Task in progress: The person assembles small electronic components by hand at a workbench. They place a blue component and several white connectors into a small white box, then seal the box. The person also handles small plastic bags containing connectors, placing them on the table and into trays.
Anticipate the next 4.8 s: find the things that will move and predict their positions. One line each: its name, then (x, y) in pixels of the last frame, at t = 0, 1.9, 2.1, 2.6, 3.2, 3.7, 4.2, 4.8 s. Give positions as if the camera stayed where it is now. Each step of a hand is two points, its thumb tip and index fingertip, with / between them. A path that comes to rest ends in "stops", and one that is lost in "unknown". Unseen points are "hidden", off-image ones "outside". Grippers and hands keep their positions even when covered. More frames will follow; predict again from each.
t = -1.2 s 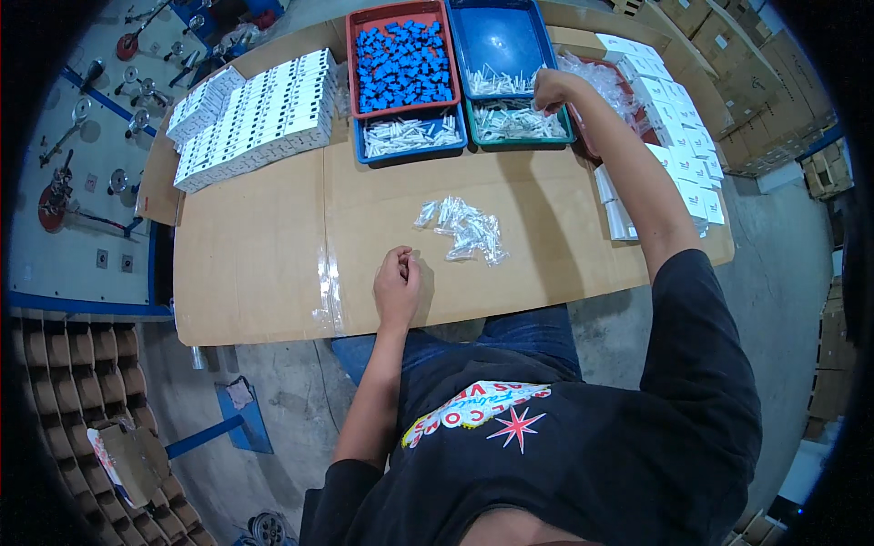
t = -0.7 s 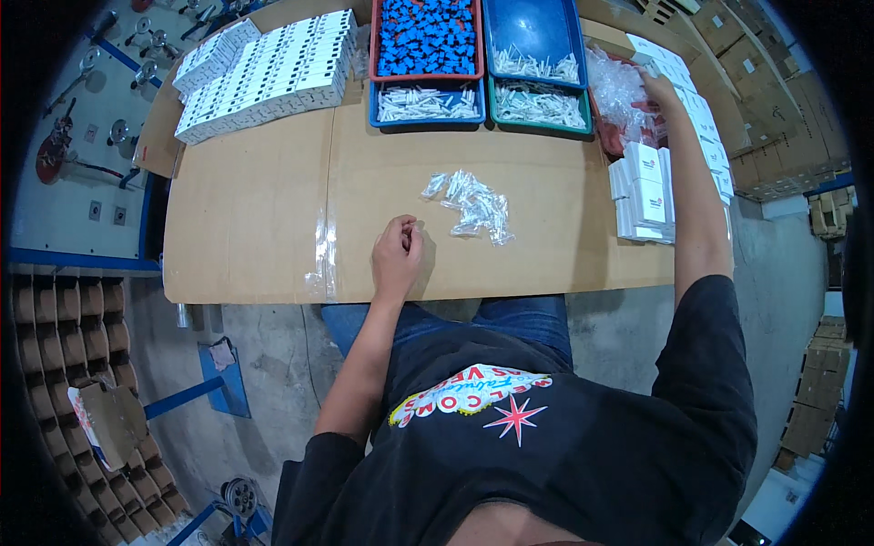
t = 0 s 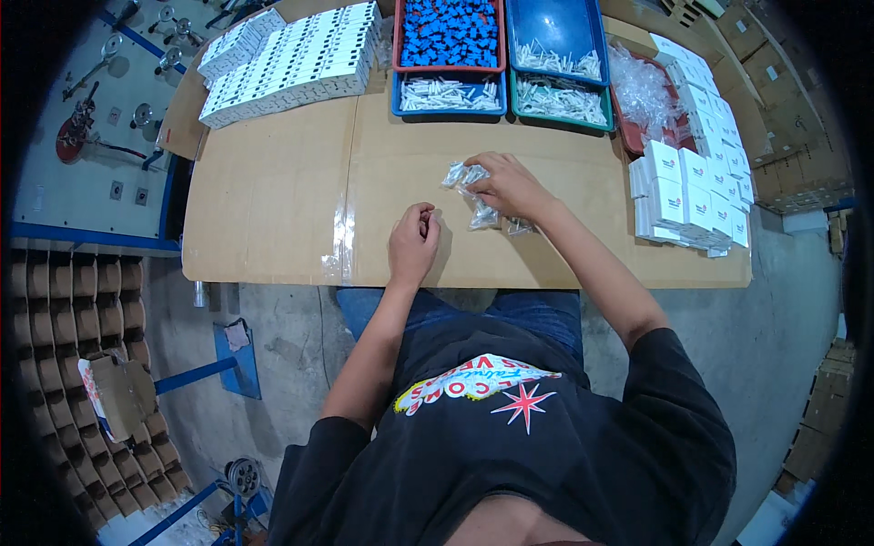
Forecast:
small clear plastic connector bag: (472, 177) (584, 38) (586, 39) (583, 35) (651, 85) hidden hidden hidden
small clear plastic connector bag: (452, 175) (452, 175) (452, 175) (452, 175) (452, 175) (452, 175) (458, 158) (507, 109)
right hand: (483, 191)/(471, 185) (579, 33)/(585, 30) (577, 31)/(581, 33) (578, 27)/(582, 26) (647, 79)/(648, 77) (501, 166)/(498, 159) (463, 163)/(453, 152) (493, 94)/(499, 107)

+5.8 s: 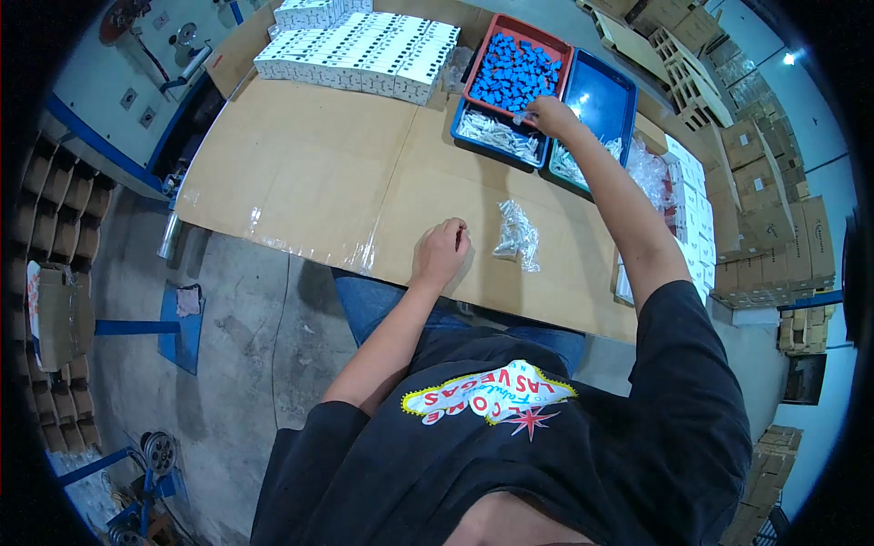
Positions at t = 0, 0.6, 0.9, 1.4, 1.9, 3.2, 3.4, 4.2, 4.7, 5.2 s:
small clear plastic connector bag: (522, 119) (569, 156) (534, 141) (618, 170) (672, 182) hidden hidden hidden hidden hidden
small clear plastic connector bag: hidden hidden hidden hidden hidden (589, 261) (590, 259) (594, 166) (565, 158) (626, 173)
left hand: (466, 233)/(462, 228) (462, 240)/(460, 233) (461, 251)/(459, 240) (462, 263)/(456, 240) (462, 253)/(455, 234) (465, 244)/(459, 228) (464, 242)/(457, 227) (463, 209)/(450, 190) stops
right hand: (531, 117)/(532, 114) (564, 154)/(563, 161) (532, 140)/(531, 145) (619, 174)/(612, 177) (661, 185)/(663, 187) (604, 262)/(596, 253) (606, 260)/(599, 252) (585, 169)/(587, 173) (565, 159)/(571, 154) (634, 175)/(631, 175)

